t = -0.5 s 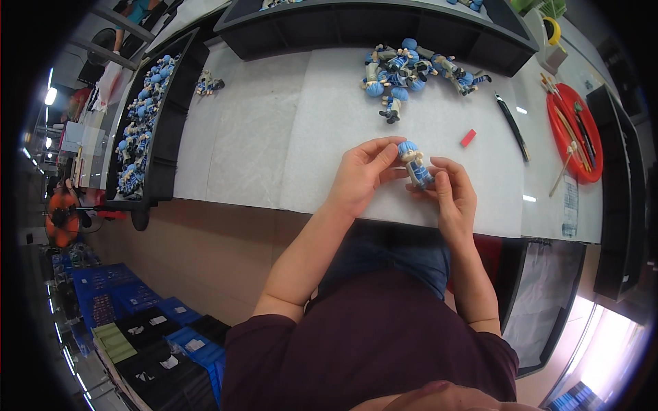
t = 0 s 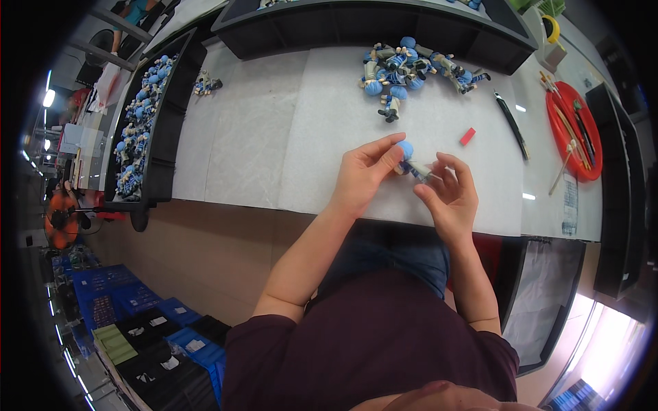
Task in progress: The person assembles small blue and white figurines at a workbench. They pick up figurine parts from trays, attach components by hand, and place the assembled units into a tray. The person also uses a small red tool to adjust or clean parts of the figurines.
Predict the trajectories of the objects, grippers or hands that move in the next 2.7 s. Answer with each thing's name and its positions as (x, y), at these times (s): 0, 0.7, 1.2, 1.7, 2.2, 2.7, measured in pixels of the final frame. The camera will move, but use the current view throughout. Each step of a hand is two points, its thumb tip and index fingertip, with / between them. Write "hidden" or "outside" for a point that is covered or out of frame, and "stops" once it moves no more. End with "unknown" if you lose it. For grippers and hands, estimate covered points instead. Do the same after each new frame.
blue-haired figurine with pale cape: (413, 164) (408, 165) (595, 254) (554, 244) hidden hidden
left hand: (398, 149)/(404, 137) (392, 157)/(399, 137) (383, 159)/(389, 146) (373, 155)/(380, 145) (393, 165)/(401, 156) (401, 164)/(409, 155)
right hand: (419, 187)/(438, 156) (418, 184)/(428, 160) (584, 262)/(591, 265) (555, 239)/(556, 241) (567, 247)/(571, 252) (473, 89)/(478, 66)

